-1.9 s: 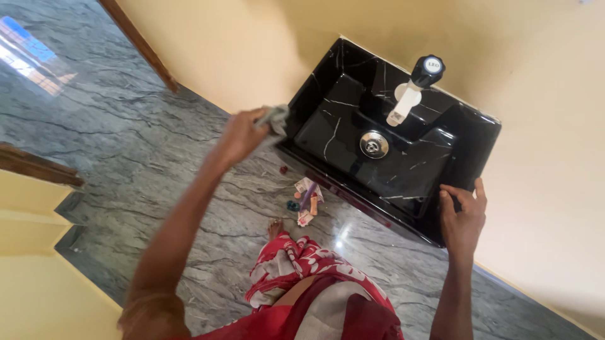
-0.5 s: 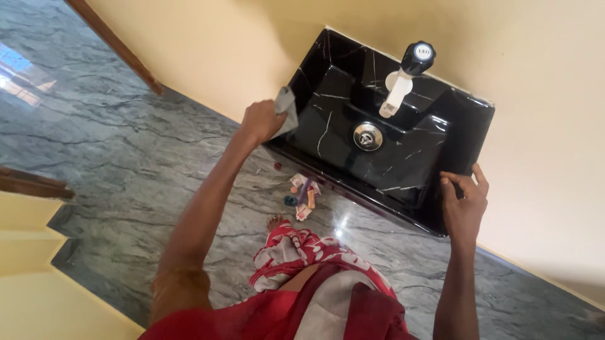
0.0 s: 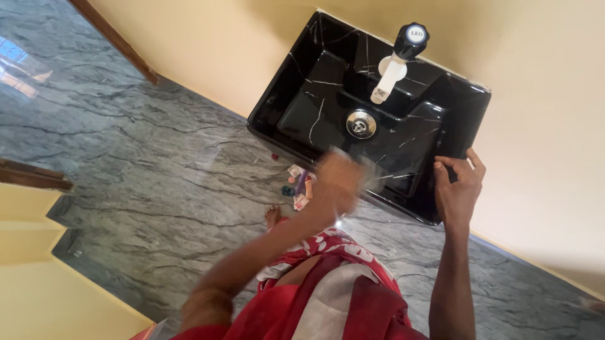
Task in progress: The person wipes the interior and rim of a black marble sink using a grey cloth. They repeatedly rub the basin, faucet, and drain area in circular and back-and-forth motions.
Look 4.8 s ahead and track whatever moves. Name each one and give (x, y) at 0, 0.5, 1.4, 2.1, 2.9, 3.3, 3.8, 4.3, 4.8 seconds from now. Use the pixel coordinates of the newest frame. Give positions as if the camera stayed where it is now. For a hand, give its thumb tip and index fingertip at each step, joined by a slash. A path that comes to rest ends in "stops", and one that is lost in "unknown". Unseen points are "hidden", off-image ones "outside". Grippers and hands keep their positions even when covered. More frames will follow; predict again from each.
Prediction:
grey cloth: (359, 170) (295, 139) (318, 146) (382, 185) (239, 83) (310, 91) (325, 60) (291, 113) (353, 144)
left hand: (350, 188)/(358, 174) (304, 135)/(292, 129) (322, 149)/(312, 146) (390, 198)/(377, 175) (232, 82)/(231, 77) (297, 67)/(298, 39) (322, 35)/(312, 31) (281, 90)/(269, 93) (350, 133)/(346, 124)
right hand: (438, 165)/(439, 161) (445, 163)/(446, 159) outside/(410, 325) (426, 208)/(429, 200) (410, 189)/(415, 189) (419, 192)/(421, 191) (421, 189)/(422, 187) (418, 182)/(419, 182) (418, 189)/(420, 188)

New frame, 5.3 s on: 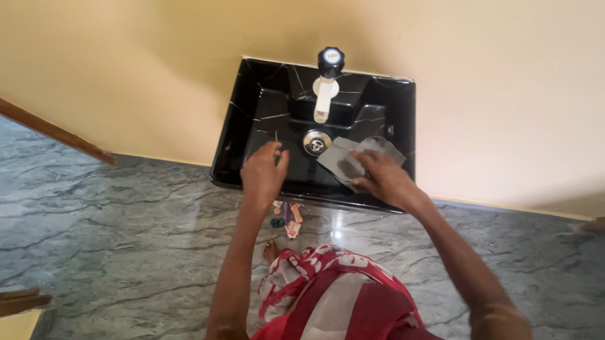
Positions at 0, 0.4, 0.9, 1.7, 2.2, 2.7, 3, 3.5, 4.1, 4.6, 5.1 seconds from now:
grey cloth: (352, 159) (380, 112) (353, 169) (257, 101) (326, 183) (235, 184) (338, 194) (371, 203) (403, 153) (410, 111) (407, 177)
left hand: (286, 152)/(279, 144) (282, 152)/(276, 147) (267, 150)/(269, 138) (229, 166)/(230, 162) (225, 166)/(226, 162) (226, 165)/(230, 160) (226, 163)/(230, 160) (225, 163)/(228, 161) (226, 163)/(229, 160) (228, 165)/(232, 163) (229, 158)/(233, 155)
right hand: (357, 183)/(354, 152) (368, 133)/(358, 119) (370, 185)/(358, 174) (265, 120)/(257, 105) (324, 188)/(335, 188) (234, 201)/(230, 184) (332, 209)/(335, 191) (369, 225)/(375, 203) (403, 156)/(420, 143) (404, 105)/(419, 107) (397, 177)/(402, 190)

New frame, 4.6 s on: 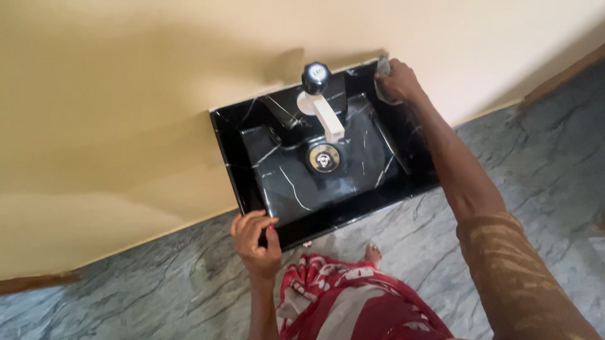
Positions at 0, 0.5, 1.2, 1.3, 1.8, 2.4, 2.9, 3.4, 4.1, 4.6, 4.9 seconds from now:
grey cloth: (383, 77) (419, 140) (377, 190) (348, 200) (391, 193) (299, 223) (325, 210) (430, 159) (362, 80) (362, 90) (402, 136)
left hand: (273, 225)/(274, 221) (268, 218)/(269, 212) (270, 222)/(272, 218) (270, 224)/(272, 219) (258, 227)/(240, 209) (248, 234)/(260, 212) (255, 228)/(266, 220) (250, 234)/(263, 223) (242, 239)/(257, 226) (240, 232)/(252, 222) (249, 230)/(259, 220)
right hand: (376, 75)/(388, 70) (412, 145)/(418, 153) (364, 200)/(378, 187) (334, 215)/(346, 197) (380, 202)/(389, 188) (294, 238)/(300, 219) (320, 220)/(326, 212) (439, 154)/(439, 155) (361, 81)/(374, 75) (363, 94)/(376, 89) (401, 144)/(409, 138)

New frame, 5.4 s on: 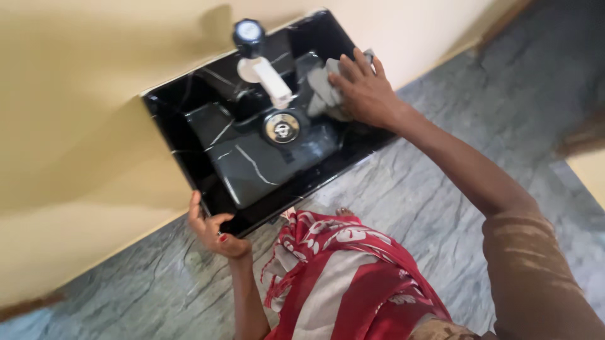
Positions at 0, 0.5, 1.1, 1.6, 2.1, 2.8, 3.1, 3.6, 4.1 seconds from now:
grey cloth: (327, 89) (287, 165) (248, 171) (287, 144) (206, 127) (312, 70) (309, 114) (328, 168) (279, 207)
left hand: (219, 235)/(232, 217) (224, 242)/(236, 220) (226, 242)/(238, 219) (225, 246)/(236, 221) (226, 239)/(236, 217) (220, 238)/(232, 216) (220, 241)/(231, 214) (210, 225)/(224, 206) (197, 225)/(212, 207)
right hand: (341, 109)/(331, 79) (329, 165)/(299, 179) (290, 171)/(259, 171) (311, 160)/(289, 156) (226, 139)/(199, 124) (329, 87)/(313, 78) (318, 129)/(308, 129) (353, 171)/(330, 169) (306, 208)/(279, 225)

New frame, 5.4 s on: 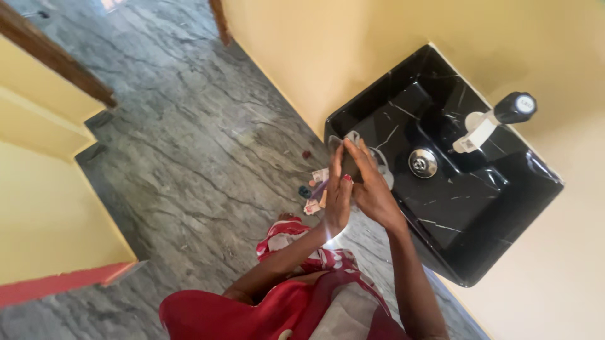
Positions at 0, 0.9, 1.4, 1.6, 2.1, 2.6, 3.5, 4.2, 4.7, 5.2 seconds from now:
grey cloth: (361, 156) (343, 130) (408, 77) (412, 68) (391, 89) (349, 124) (417, 73) (367, 112) (360, 122) (437, 244)
left hand: (346, 179)/(338, 151) (343, 126)/(334, 101) (416, 67)/(402, 55) (417, 58)/(409, 34) (389, 86)/(378, 78) (347, 121)/(338, 116) (413, 68)/(406, 63) (362, 108)/(358, 102) (352, 125)/(347, 107) (423, 242)/(435, 229)
right hand: (353, 186)/(348, 142) (371, 178)/(377, 158) (397, 191)/(407, 187) (398, 187)/(405, 185) (401, 188)/(405, 189) (405, 195)/(407, 194) (399, 189)/(403, 191) (386, 218)/(401, 195) (418, 250)/(428, 225) (427, 256)/(434, 241)

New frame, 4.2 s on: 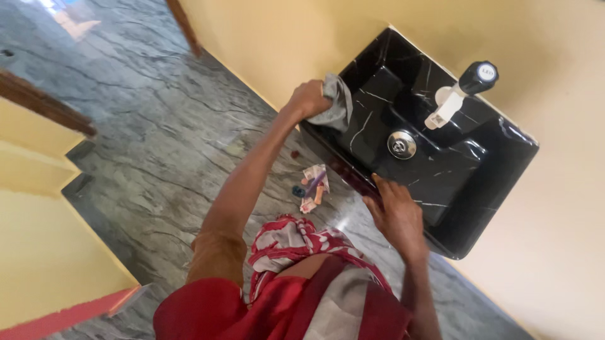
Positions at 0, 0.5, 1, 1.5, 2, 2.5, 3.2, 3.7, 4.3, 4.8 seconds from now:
grey cloth: (335, 104) (326, 114) (420, 220) (322, 124) (388, 188) (383, 85) (381, 92) (385, 158) (390, 177) (463, 165)
left hand: (329, 101)/(324, 96) (319, 119)/(311, 101) (406, 222)/(415, 206) (316, 125)/(320, 106) (384, 185)/(386, 178) (379, 80)/(388, 52) (372, 103)/(378, 97) (376, 167)/(376, 162) (347, 122)/(353, 112) (347, 124)/(347, 117)
right hand: (365, 203)/(376, 179) (402, 230)/(409, 204) (413, 235)/(418, 218) (416, 221)/(415, 204) (416, 221)/(414, 204) (423, 221)/(417, 204) (427, 217)/(423, 202) (421, 220)/(416, 204) (394, 188)/(396, 175) (467, 180)/(464, 153)

